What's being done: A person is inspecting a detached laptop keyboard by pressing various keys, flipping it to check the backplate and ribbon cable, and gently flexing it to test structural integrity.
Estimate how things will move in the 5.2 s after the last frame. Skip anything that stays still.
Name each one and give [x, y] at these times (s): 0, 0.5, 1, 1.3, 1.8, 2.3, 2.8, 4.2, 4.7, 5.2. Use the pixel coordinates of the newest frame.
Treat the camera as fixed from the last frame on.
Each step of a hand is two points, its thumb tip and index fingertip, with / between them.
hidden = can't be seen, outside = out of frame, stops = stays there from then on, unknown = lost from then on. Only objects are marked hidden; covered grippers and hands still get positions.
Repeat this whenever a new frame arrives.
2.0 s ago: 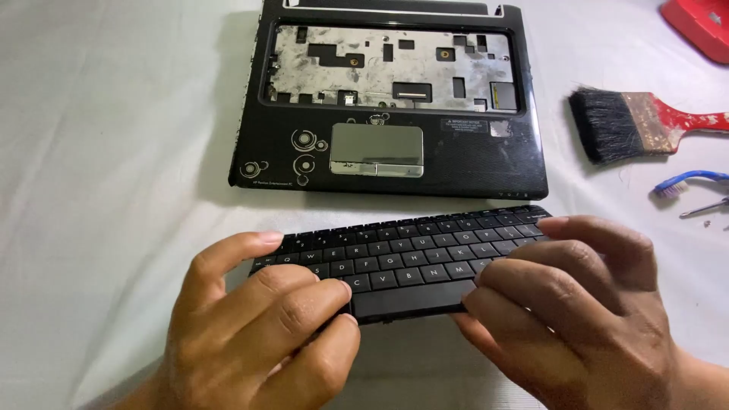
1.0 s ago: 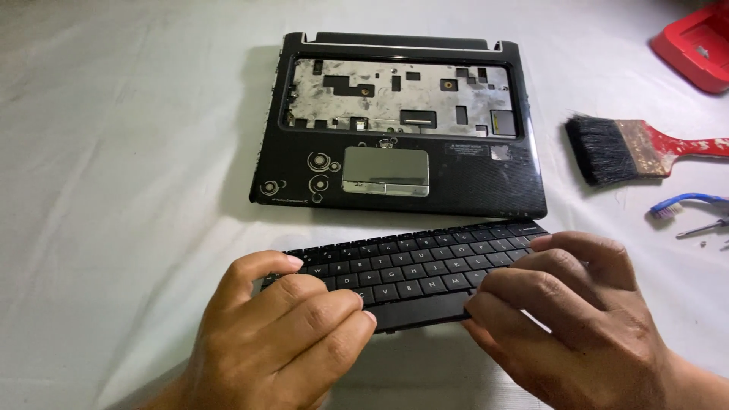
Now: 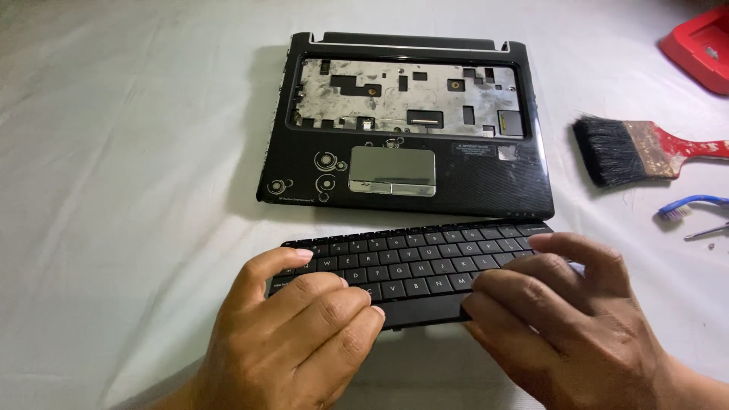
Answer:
black detached laptop keyboard: [416, 273] [421, 271] [420, 273] [416, 272] [405, 281] [401, 283] [398, 273] [418, 278] [427, 289] [435, 283]
left hand: [365, 313]/[372, 319] [363, 303]/[377, 307] [359, 304]/[374, 317] [391, 334]/[381, 283] [362, 339]/[369, 278] [359, 341]/[371, 269] [379, 320]/[389, 259] [366, 342]/[359, 256] [377, 364]/[379, 251] [375, 343]/[385, 291]
right hand: [473, 309]/[471, 307] [466, 298]/[473, 300] [476, 311]/[472, 311] [456, 313]/[459, 304] [450, 314]/[452, 259] [455, 325]/[448, 231] [436, 323]/[434, 238] [432, 350]/[425, 253] [419, 370]/[422, 261] [413, 354]/[406, 282]

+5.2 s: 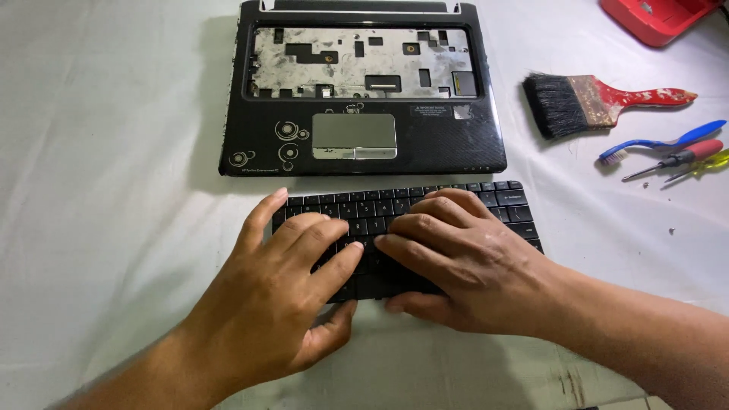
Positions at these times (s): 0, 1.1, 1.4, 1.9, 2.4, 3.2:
left hand: [353, 301]/[359, 252] [346, 280]/[343, 241] [346, 277]/[336, 226] [345, 276]/[342, 221] [334, 237]/[299, 182] [325, 281]/[297, 188]
right hand: [388, 304]/[377, 241] [382, 283]/[382, 231] [396, 278]/[417, 232] [385, 283]/[380, 225] [453, 173]/[454, 152] [447, 157]/[484, 148]

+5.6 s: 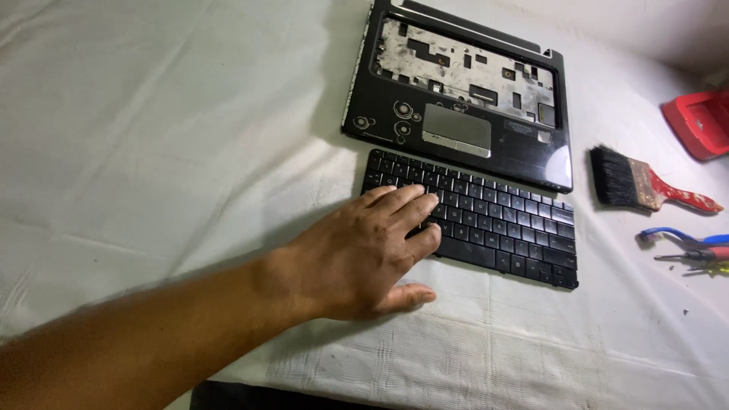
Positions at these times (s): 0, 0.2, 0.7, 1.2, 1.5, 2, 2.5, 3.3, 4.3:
black detached laptop keyboard: [469, 216] [468, 218] [472, 222] [476, 224] [478, 225] [477, 224] [476, 229] [479, 235] [487, 238]
left hand: [429, 298]/[436, 232] [431, 308]/[438, 231] [413, 264]/[443, 192] [429, 288]/[438, 228] [428, 286]/[438, 234] [424, 285]/[435, 225] [425, 286]/[428, 233] [426, 286]/[429, 220] [425, 283]/[446, 240]

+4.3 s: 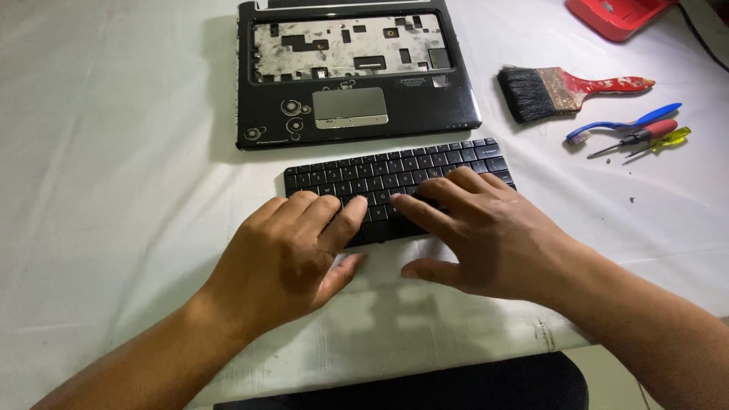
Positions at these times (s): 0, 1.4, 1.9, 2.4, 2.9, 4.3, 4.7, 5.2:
black detached laptop keyboard: [400, 194] [398, 190] [401, 187] [401, 192] [398, 188] [397, 187] [403, 181] [413, 180]
left hand: [360, 255]/[355, 210] [362, 252]/[369, 196] [371, 231]/[350, 206] [377, 223]/[368, 192] [373, 249]/[363, 211] [355, 240]/[366, 192] [341, 224]/[352, 205] [367, 177]/[368, 164]
right hand: [404, 271]/[402, 202] [396, 217]/[390, 196] [409, 217]/[388, 177] [397, 228]/[395, 191] [395, 247]/[396, 196] [394, 233]/[391, 187] [401, 215]/[390, 195] [457, 161]/[478, 163]

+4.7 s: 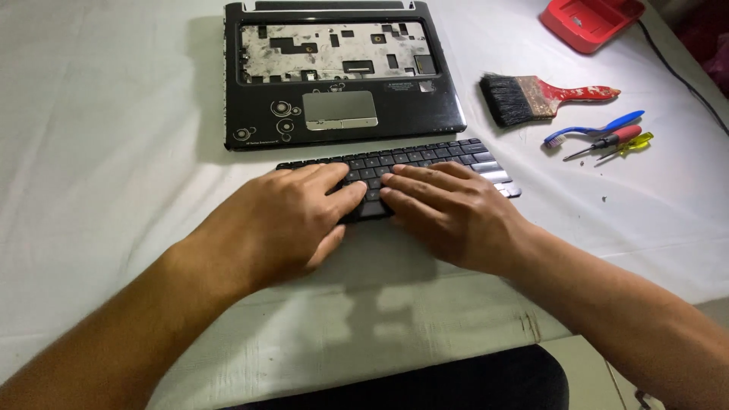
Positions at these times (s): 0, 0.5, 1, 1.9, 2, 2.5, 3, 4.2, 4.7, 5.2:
black detached laptop keyboard: [394, 182] [406, 180] [402, 186] [448, 165] [459, 160] [471, 170] [469, 172] [450, 177] [434, 174] [411, 175]
left hand: [332, 225]/[343, 206] [361, 177]/[363, 164] [359, 176]/[362, 157] [346, 145]/[356, 135] [336, 141]/[355, 128] [358, 167]/[371, 155] [351, 162]/[359, 158] [353, 164]/[357, 152] [347, 163]/[354, 154] [350, 168]/[351, 160]
right hand: [392, 215]/[381, 195] [447, 162]/[466, 164] [434, 167]/[442, 143] [377, 137]/[385, 139] [385, 130]/[395, 138] [369, 148]/[377, 160] [368, 149]/[382, 163] [384, 149]/[383, 160] [377, 150]/[381, 150] [374, 155]/[378, 156]

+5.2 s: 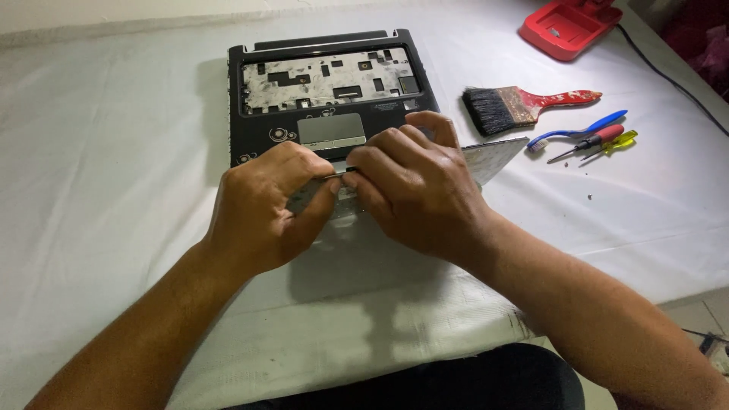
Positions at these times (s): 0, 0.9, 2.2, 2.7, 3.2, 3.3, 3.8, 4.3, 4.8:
black detached laptop keyboard: [390, 184] [383, 185] [360, 182] [342, 189] [354, 185] [358, 184] [339, 193] [323, 191] [308, 195]
left hand: [334, 182]/[335, 175] [339, 181]/[338, 168] [342, 166]/[334, 167] [335, 163]/[319, 175] [366, 153]/[343, 159] [365, 154]/[345, 164] [370, 156]/[356, 149] [365, 152]/[352, 155] [355, 150]/[343, 154]
right hand: [353, 168]/[358, 169] [361, 170]/[360, 179] [355, 168]/[370, 177] [374, 164]/[383, 161] [379, 149]/[393, 155] [382, 150]/[396, 154] [384, 157]/[390, 161] [382, 159]/[385, 159] [381, 157]/[381, 151]

